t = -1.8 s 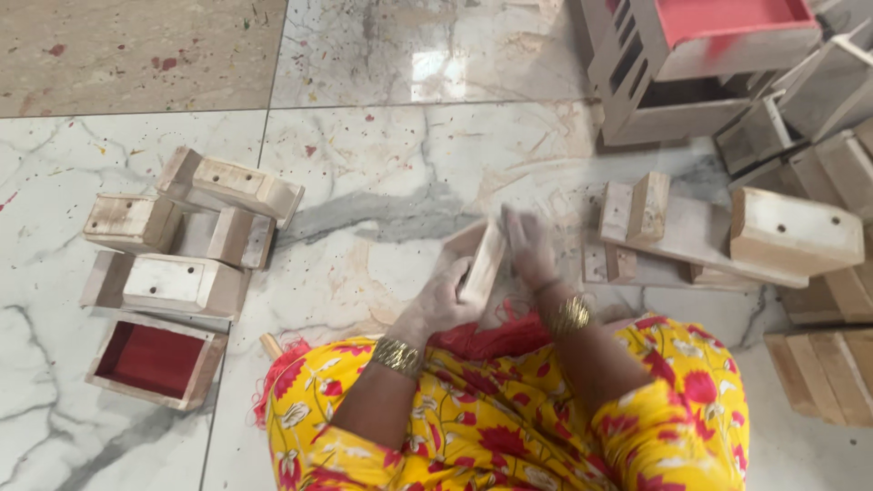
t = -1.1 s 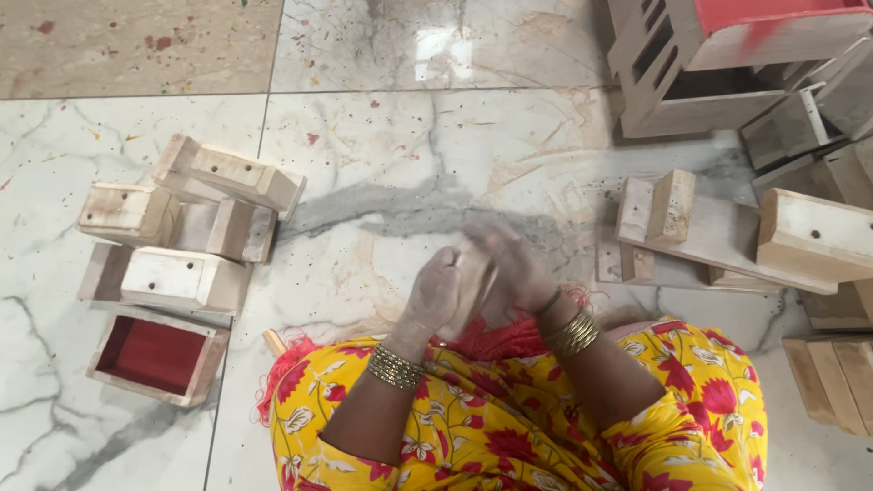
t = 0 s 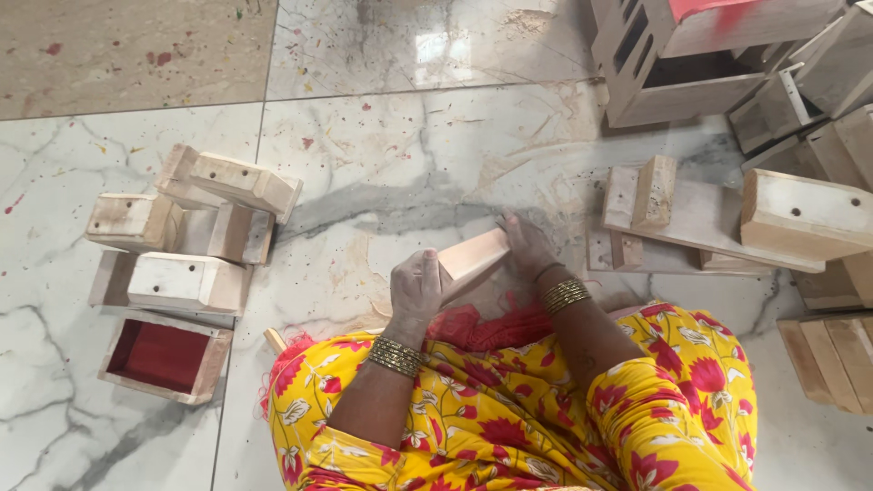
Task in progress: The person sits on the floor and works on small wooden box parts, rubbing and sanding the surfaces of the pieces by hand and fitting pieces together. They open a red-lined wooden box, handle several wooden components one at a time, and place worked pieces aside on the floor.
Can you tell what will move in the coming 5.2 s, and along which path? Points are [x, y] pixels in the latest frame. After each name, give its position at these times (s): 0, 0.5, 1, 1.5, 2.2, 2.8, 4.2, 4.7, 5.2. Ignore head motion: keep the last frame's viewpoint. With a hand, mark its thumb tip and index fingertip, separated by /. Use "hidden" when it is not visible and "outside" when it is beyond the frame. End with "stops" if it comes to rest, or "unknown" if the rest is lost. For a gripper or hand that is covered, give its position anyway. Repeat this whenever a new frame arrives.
shallow unpainted wooden box: [471, 266] [450, 270] [458, 255] [453, 259] [473, 239] [488, 238] [501, 236] [487, 229] [485, 231]
dark sandpaper piece: hidden hidden hidden [402, 261] [533, 200] hidden [575, 199] hidden hidden
left hand: [427, 252]/[432, 273] [411, 244]/[427, 271] [388, 239]/[418, 255] [377, 241]/[411, 253] [425, 254]/[431, 237] [472, 257]/[459, 243] [494, 266]/[474, 246] [481, 255]/[464, 243] [466, 245]/[464, 244]
right hand: [504, 218]/[496, 209] [478, 235]/[467, 214] [414, 310]/[418, 262] [410, 314]/[404, 282] [514, 205]/[518, 180] [449, 293]/[426, 251] [572, 202]/[565, 181] [481, 269]/[471, 262] [473, 280]/[454, 266]

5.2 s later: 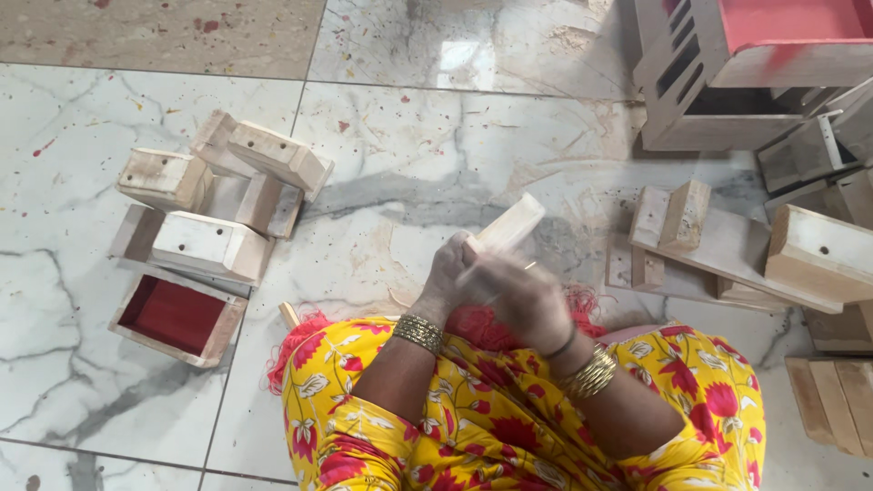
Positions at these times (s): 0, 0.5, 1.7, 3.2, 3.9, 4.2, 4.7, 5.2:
shallow unpainted wooden box: [505, 235] [502, 240] [513, 228] [510, 211] [518, 218] [514, 226] [488, 243] [516, 234]
dark sandpaper piece: hidden hidden [518, 236] hidden [514, 228] [508, 240] [486, 253] [510, 245]
left hand: [484, 246]/[482, 245] [489, 262]/[475, 249] [500, 258]/[497, 240] [499, 246]/[488, 224] [505, 246]/[493, 213] [494, 266]/[487, 234] [469, 281]/[459, 262] [502, 272]/[488, 247]
right hand: [493, 279]/[477, 263] [485, 299]/[467, 285] [508, 265]/[502, 235] [473, 266]/[479, 230] [502, 247]/[510, 206] [494, 262]/[506, 222] [454, 276]/[475, 237] [486, 263]/[502, 228]

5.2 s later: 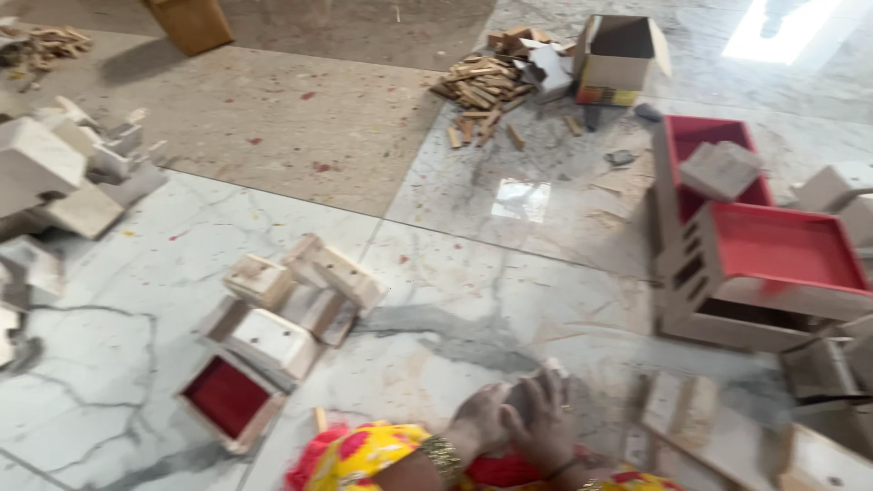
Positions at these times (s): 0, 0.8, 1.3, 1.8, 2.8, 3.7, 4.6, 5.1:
shallow unpainted wooden box: [537, 385] [553, 389] [528, 391] [534, 392] [547, 381] [542, 379] [538, 376] [517, 358]
dark sandpaper piece: [529, 396] [543, 400] [583, 421] [582, 421] hidden [518, 387] [588, 363] hidden
left hand: [519, 420]/[509, 391] [537, 415]/[533, 383] [515, 417]/[503, 373] [518, 419]/[508, 375] [529, 389]/[528, 379] [521, 408]/[527, 386] [525, 393]/[516, 374] [514, 378]/[512, 361]
right hand: [504, 408]/[524, 377] [522, 416]/[546, 378] [615, 413]/[584, 395] [618, 413]/[578, 396] [521, 439]/[504, 403] [515, 430]/[504, 392] [571, 391]/[579, 355] [505, 427]/[501, 396]

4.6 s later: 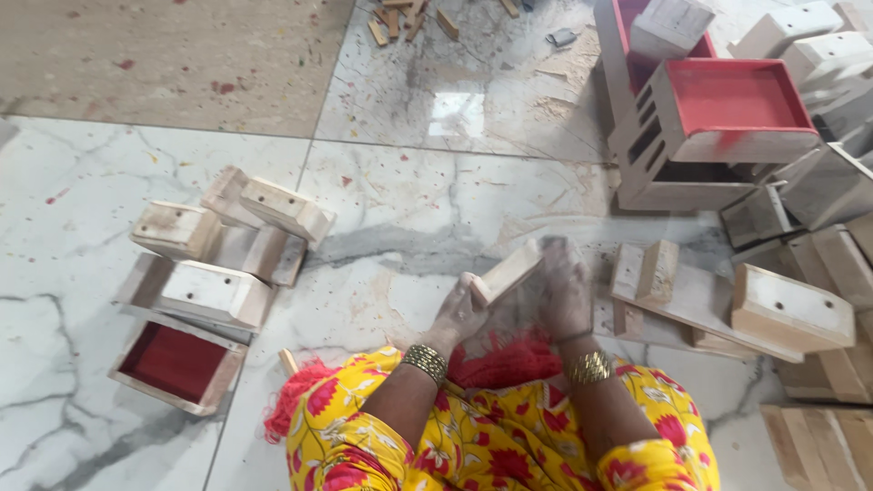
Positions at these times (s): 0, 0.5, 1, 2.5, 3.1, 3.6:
shallow unpainted wooden box: [507, 274] [484, 261] [488, 274] [485, 294] [490, 307] [433, 220]
dark sandpaper piece: [552, 252] hidden hidden hidden [524, 276] [511, 312]
left hand: [497, 292]/[485, 277] [484, 281]/[479, 266] [472, 291]/[451, 257] [464, 317]/[465, 271] [466, 316]/[465, 279] [425, 249]/[389, 232]
right hand: [539, 283]/[544, 247] [481, 328]/[474, 301] [528, 282]/[518, 265] [515, 303]/[508, 273] [519, 292]/[518, 268] [516, 317]/[502, 292]

